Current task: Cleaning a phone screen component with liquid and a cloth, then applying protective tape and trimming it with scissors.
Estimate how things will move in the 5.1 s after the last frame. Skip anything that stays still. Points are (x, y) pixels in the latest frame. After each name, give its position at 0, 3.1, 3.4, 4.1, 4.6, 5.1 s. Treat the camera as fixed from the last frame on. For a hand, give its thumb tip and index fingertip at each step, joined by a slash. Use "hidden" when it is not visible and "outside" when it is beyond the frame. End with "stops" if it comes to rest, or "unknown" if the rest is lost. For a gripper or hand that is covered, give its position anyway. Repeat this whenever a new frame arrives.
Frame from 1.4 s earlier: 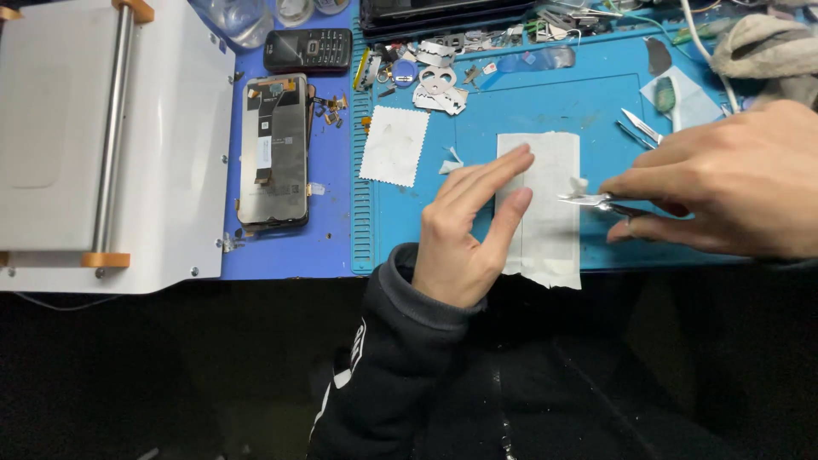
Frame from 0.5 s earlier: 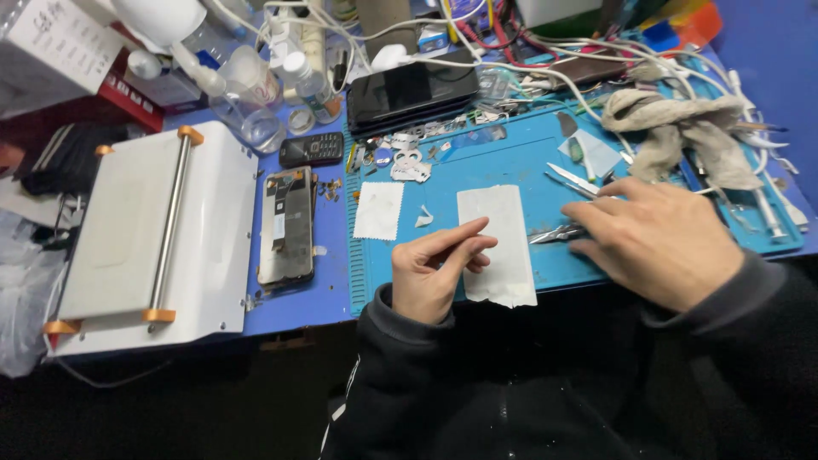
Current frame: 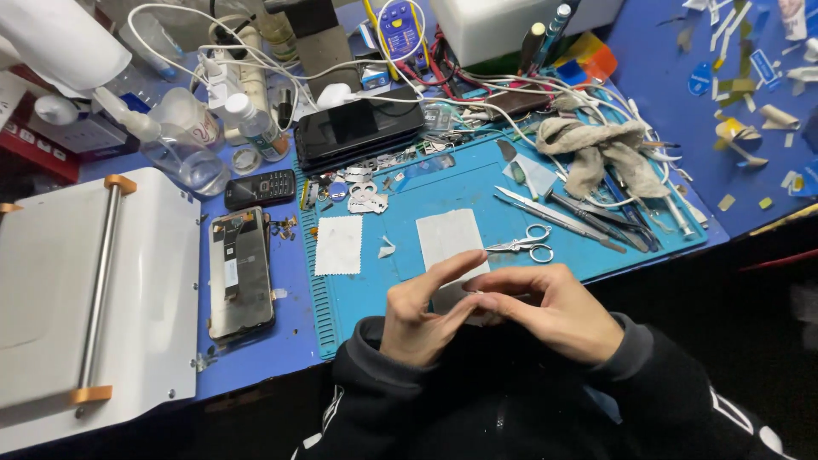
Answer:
tape-covered phone screen panel: (452, 253) (452, 253) (452, 253) (429, 279) (420, 280) (391, 264)
right hand: (485, 301)/(467, 289) (817, 389)/outside (629, 409)/(636, 401) (632, 375)/(636, 361) (641, 365)/(648, 356) (645, 390)/(621, 359)

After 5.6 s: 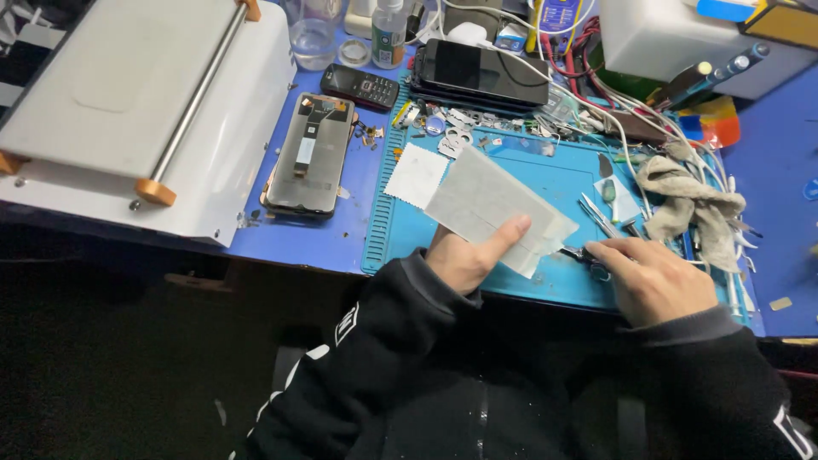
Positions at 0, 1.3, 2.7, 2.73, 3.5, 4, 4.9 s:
tape-covered phone screen panel: (498, 212) (453, 228) (561, 278) (559, 280) (480, 296) (487, 325) (497, 335)
small silver folding scissors: (588, 258) (615, 264) (689, 233) (684, 232) (639, 214) (590, 278) (585, 271)
left hand: (524, 224)/(524, 212) (527, 216)/(527, 196) (546, 263)/(542, 203) (548, 268)/(545, 206) (530, 240)/(534, 222) (536, 243)/(545, 224) (546, 249)/(554, 233)
right hand: (616, 273)/(592, 247) (609, 267)/(621, 255) (654, 244)/(661, 228) (649, 247)/(654, 229) (602, 233)/(608, 213) (585, 300)/(587, 270) (580, 299)/(580, 259)

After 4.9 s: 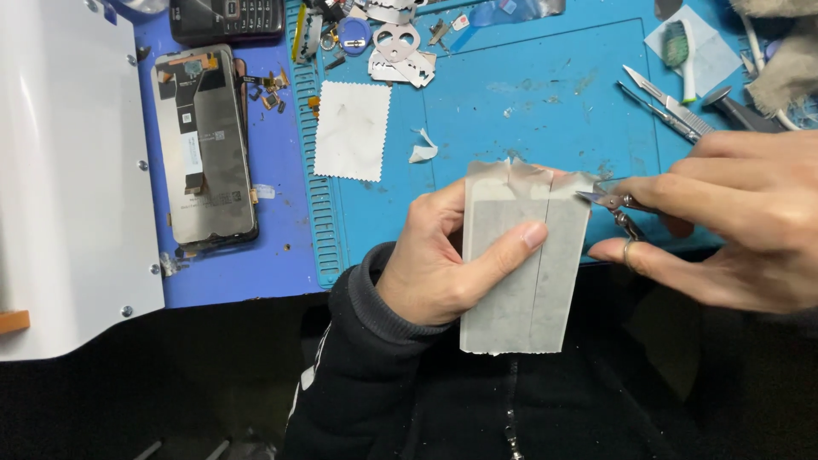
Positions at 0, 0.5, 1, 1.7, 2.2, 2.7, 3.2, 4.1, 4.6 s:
small silver folding scissors: (619, 212) (612, 215) (607, 220) (613, 216) (625, 221) (610, 221) (610, 221) (605, 215) (602, 214)
left hand: (536, 235)/(551, 192) (529, 234)/(547, 195) (528, 242)/(544, 208) (526, 240)/(540, 201) (524, 239)/(538, 200) (528, 238)/(543, 200) (526, 241)/(542, 201) (526, 242)/(544, 191) (525, 241)/(540, 195)
right hand: (612, 258)/(610, 197) (615, 263)/(607, 192) (615, 267)/(605, 196) (621, 266)/(605, 191) (628, 267)/(612, 191) (616, 269)/(604, 190) (620, 272)/(601, 191) (618, 266)/(603, 191) (608, 265)/(596, 188)

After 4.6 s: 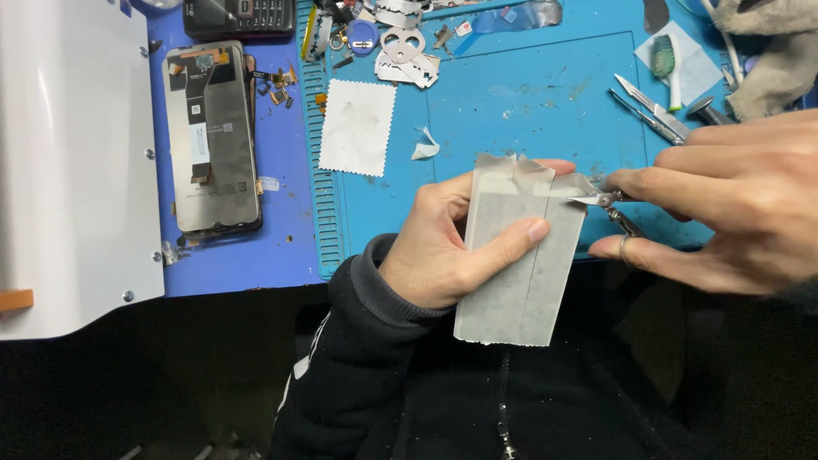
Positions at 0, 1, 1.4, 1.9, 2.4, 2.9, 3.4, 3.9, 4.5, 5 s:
tape-covered phone screen panel: (520, 253) (521, 255) (523, 256) (520, 256) (525, 264) (526, 266) (526, 266) (527, 269) (530, 272) (526, 263)
small silver folding scissors: (612, 206) (617, 210) (633, 205) (632, 218) (620, 215) (633, 224) (631, 223) (632, 226) (646, 226) (674, 237)
left hand: (540, 227)/(556, 182) (542, 231)/(559, 176) (543, 234)/(564, 172) (543, 235)/(559, 179) (547, 245)/(569, 182) (550, 249)/(564, 182) (554, 252)/(569, 187) (556, 255)/(570, 193) (556, 257)/(572, 203) (553, 248)/(565, 191)
right hand: (615, 257)/(608, 179) (624, 259)/(613, 193) (638, 248)/(620, 185) (633, 277)/(612, 202) (622, 270)/(609, 199) (646, 278)/(625, 215) (652, 274)/(628, 214) (663, 275)/(637, 215) (669, 272)/(622, 214) (691, 293)/(657, 228)

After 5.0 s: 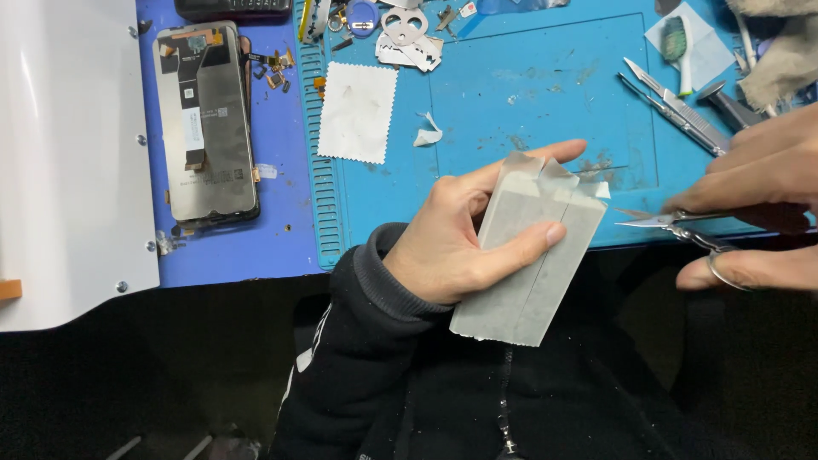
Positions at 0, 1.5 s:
small silver folding scissors: (675, 226) (613, 218)
left hand: (555, 236)/(567, 178) (559, 243)/(572, 202)
right hand: (692, 282)/(657, 217) (635, 265)/(617, 207)

